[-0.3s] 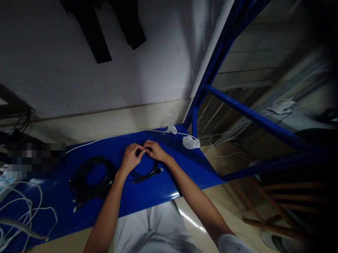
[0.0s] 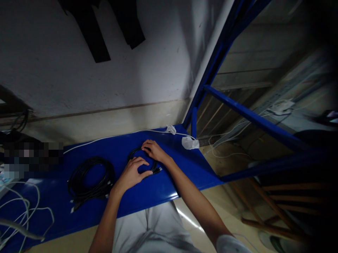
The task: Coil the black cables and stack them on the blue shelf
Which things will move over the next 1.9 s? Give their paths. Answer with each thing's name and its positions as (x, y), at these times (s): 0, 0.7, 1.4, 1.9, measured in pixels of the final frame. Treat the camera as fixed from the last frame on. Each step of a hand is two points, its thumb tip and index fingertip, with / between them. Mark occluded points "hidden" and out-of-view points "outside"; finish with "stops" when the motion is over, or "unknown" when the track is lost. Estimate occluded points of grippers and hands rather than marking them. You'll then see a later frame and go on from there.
small coiled black cable: (143, 163) (139, 164) (90, 180) (100, 176)
left hand: (151, 170)/(149, 165) (144, 180)/(149, 175) (91, 197)/(91, 188) (104, 191)/(104, 180)
right hand: (143, 149)/(141, 150) (139, 149)/(136, 150) (89, 165)/(88, 166) (110, 160)/(100, 159)

